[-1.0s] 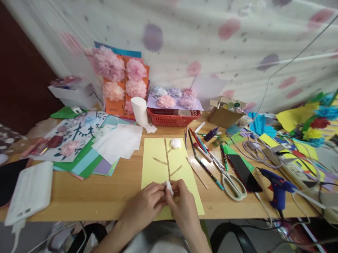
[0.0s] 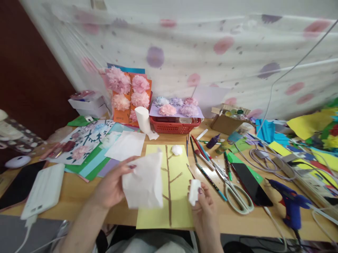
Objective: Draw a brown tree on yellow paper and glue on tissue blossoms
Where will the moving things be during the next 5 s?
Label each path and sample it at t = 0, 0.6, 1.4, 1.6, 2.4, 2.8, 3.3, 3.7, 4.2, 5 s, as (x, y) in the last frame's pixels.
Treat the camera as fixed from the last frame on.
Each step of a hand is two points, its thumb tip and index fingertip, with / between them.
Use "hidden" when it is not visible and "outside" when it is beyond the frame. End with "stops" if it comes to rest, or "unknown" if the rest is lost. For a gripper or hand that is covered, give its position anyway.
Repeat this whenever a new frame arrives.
small crumpled white tissue wad: (194, 191) (166, 180) (161, 187) (162, 187) (166, 190) (165, 187) (163, 185) (161, 183) (163, 185) hidden
white tissue sheet: (144, 181) (162, 189) (161, 187) (163, 187) (170, 185) (167, 182) (162, 188) (161, 188) (166, 188) (166, 188)
left hand: (132, 164)/(134, 164) (157, 180)/(155, 177) (152, 177)/(150, 182) (154, 178)/(154, 183) (160, 191)/(169, 186) (165, 198)/(171, 193) (150, 191)/(153, 177) (157, 173)/(157, 169) (163, 177)/(164, 174) (160, 188)/(168, 187)
right hand: (200, 190)/(200, 186) (174, 193)/(163, 182) (165, 201)/(155, 192) (162, 204)/(156, 192) (173, 206)/(167, 198) (164, 174)/(166, 179) (171, 190)/(166, 184) (167, 194)/(160, 185) (167, 193)/(159, 184) (170, 194)/(163, 191)

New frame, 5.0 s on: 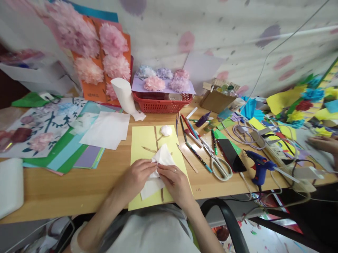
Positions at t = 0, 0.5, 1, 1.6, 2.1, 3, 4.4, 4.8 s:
white tissue sheet: (157, 170) (161, 172) (159, 176) (153, 179) (153, 178) (161, 180) (163, 178) (165, 173)
left hand: (150, 170)/(159, 168) (147, 176)/(159, 169) (151, 174)/(159, 168) (145, 176)/(155, 170) (143, 176)/(156, 164) (152, 178)/(160, 172) (157, 174)/(163, 167) (159, 177)/(160, 169)
right hand: (162, 175)/(155, 172) (163, 151)/(160, 143) (160, 156)/(157, 159) (157, 171)/(150, 167) (159, 174)/(150, 169) (170, 161)/(171, 166) (173, 181)/(168, 169) (176, 164)/(171, 164)

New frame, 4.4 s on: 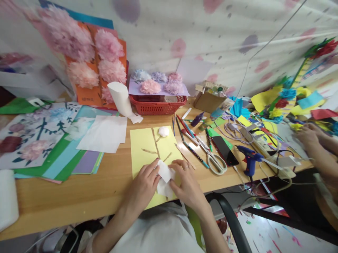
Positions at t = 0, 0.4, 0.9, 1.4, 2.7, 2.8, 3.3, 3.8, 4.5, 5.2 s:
white tissue sheet: (165, 177) (167, 172) (165, 170) (162, 171) (167, 170) (165, 170) (162, 170) (167, 172) (164, 171) (167, 165)
left hand: (159, 174)/(164, 166) (161, 176)/(161, 169) (160, 177)/(165, 171) (160, 178)/(165, 173) (161, 180)/(165, 175) (161, 180)/(165, 176) (161, 178)/(166, 169) (162, 179)/(166, 172) (163, 176)/(168, 167) (165, 168)/(168, 166)
right hand: (174, 179)/(169, 168) (176, 163)/(171, 163) (169, 163)/(166, 160) (167, 169)/(162, 162) (171, 166)/(166, 165) (169, 169)/(162, 166) (169, 179)/(165, 170) (173, 166)/(176, 162) (169, 176)/(166, 170) (173, 176)/(171, 165)

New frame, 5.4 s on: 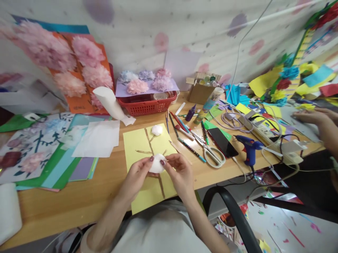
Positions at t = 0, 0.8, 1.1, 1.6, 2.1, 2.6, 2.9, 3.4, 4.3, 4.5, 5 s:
white tissue sheet: (157, 164) (152, 168) (152, 176) (152, 176) (151, 171) (148, 170) (143, 171) (129, 181) (142, 182) stops
blue hot glue gun: (250, 145) (250, 145) (250, 145) (250, 145) (250, 145) (250, 145) (250, 145) (249, 145) (143, 138) stops
left hand: (157, 159)/(160, 161) (150, 156)/(151, 168) (152, 160)/(154, 174) (152, 163)/(150, 177) (148, 161)/(149, 173) (148, 164)/(153, 168) (149, 164)/(148, 169) (132, 171)/(136, 175) (142, 179)/(144, 182) (144, 181)/(146, 181) (145, 182)/(147, 181)
right hand: (162, 161)/(165, 159) (159, 158)/(163, 170) (153, 161)/(159, 175) (151, 158)/(158, 175) (153, 163)/(152, 177) (156, 164)/(154, 162) (150, 170)/(151, 176) (245, 151)/(265, 154) (134, 144)/(144, 146) (131, 147)/(140, 148) (133, 145)/(145, 146)

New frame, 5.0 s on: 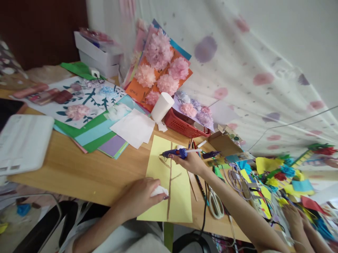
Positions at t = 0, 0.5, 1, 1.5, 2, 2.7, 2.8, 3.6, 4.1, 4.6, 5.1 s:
blue hot glue gun: (178, 153) (179, 154) (181, 156) (182, 154) (181, 153) (180, 155) (180, 155) (179, 154) (180, 158) (184, 158) (191, 157)
right hand: (170, 155)/(175, 161) (171, 156)/(180, 162) (172, 157)/(181, 163) (173, 155)/(181, 161) (173, 154)/(178, 159) (175, 151)/(183, 163) (175, 151)/(183, 163) (175, 150)/(182, 165) (172, 153)/(179, 164) (172, 151)/(178, 163) (177, 151)/(181, 164)

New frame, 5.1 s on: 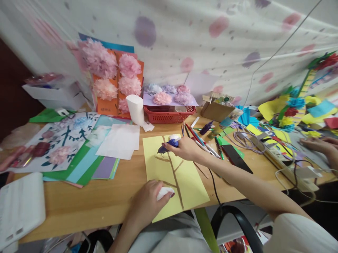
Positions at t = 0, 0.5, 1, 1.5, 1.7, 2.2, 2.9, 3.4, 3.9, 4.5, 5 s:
right hand: (162, 145)/(174, 153) (162, 146)/(175, 154) (160, 148)/(174, 156) (158, 145)/(171, 155) (158, 145)/(171, 155) (161, 143)/(174, 154) (161, 144)/(175, 155) (156, 144)/(171, 155) stops

